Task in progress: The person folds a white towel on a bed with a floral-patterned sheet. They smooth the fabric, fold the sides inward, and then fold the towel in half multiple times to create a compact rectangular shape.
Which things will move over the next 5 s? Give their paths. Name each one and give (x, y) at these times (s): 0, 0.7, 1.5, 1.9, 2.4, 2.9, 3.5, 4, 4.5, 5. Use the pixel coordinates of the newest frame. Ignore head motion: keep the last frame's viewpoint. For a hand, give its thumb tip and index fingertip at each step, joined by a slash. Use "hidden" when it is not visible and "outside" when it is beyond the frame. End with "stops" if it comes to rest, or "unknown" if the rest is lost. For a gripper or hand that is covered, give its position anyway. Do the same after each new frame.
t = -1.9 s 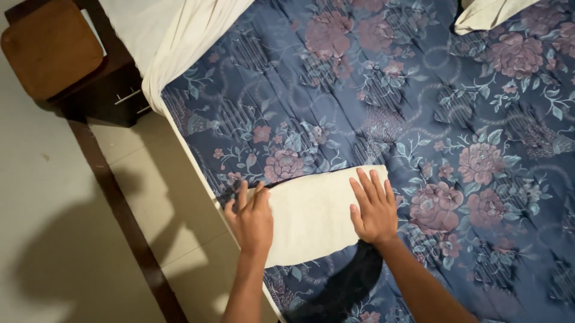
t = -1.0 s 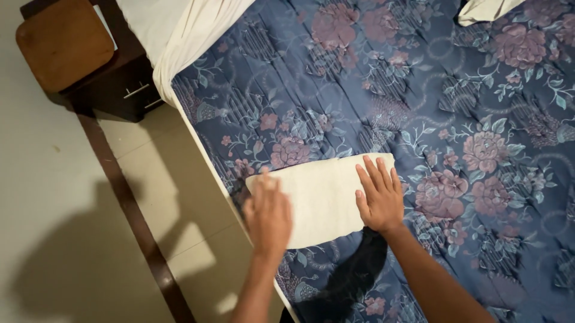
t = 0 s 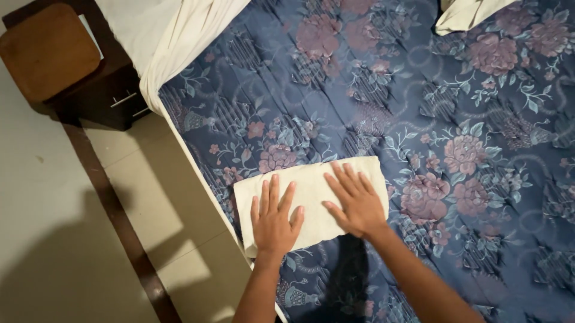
folded white towel: (311, 204) (311, 204) (299, 198) (282, 207) (269, 167) (271, 157) (273, 168) (281, 167) (279, 165) (274, 161)
left hand: (301, 208)/(292, 183) (300, 204)/(291, 178) (292, 232)/(284, 198) (277, 240)/(260, 213) (249, 168)/(238, 151) (250, 179)/(243, 159) (257, 213)/(261, 195) (290, 209)/(273, 196) (280, 199)/(271, 168) (283, 197)/(271, 168)
right hand: (326, 201)/(328, 171) (340, 191)/(348, 161) (355, 214)/(340, 185) (336, 213)/(323, 186) (314, 146)/(312, 131) (298, 173)/(292, 139) (337, 169)/(321, 155) (314, 191)/(296, 152) (326, 176)/(298, 153) (322, 168)/(296, 144)

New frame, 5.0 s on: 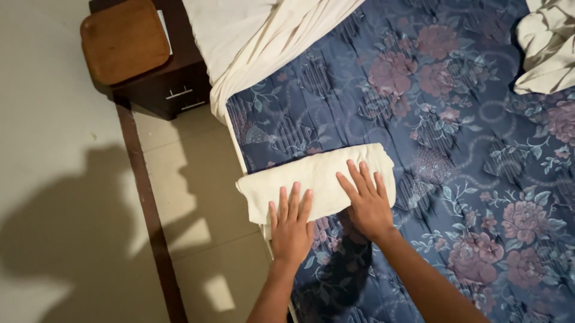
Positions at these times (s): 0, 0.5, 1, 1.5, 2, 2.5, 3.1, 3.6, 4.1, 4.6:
folded white towel: (316, 186) (316, 185) (319, 189) (319, 189) (319, 189) (320, 189) (324, 207) (320, 209) (324, 207) (329, 202)
left hand: (311, 221)/(309, 190) (316, 218)/(309, 186) (315, 220)/(309, 188) (300, 231)/(300, 197) (307, 227)/(290, 186) (302, 222)/(296, 190) (321, 236)/(319, 193) (306, 233)/(315, 205) (342, 228)/(338, 193) (336, 225)/(340, 195)
right hand: (356, 201)/(339, 173) (358, 203)/(341, 173) (326, 199)/(334, 165) (329, 198)/(333, 168) (332, 221)/(328, 179) (339, 213)/(326, 179) (348, 234)/(352, 187) (362, 226)/(350, 194) (366, 224)/(360, 194) (392, 218)/(382, 196)

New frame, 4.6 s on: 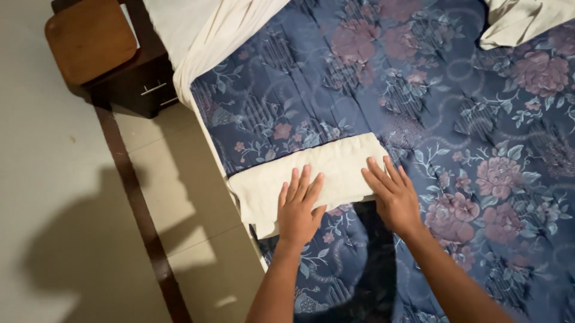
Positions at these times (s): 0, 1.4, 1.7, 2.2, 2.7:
left hand: (324, 206)/(323, 175) (313, 222)/(315, 184) (310, 209)/(303, 183) (283, 204)/(263, 177) (302, 202)/(286, 178)
right hand: (380, 191)/(365, 170) (323, 186)/(324, 160) (326, 186)/(323, 162) (335, 189)/(331, 166) (336, 189)/(332, 164)

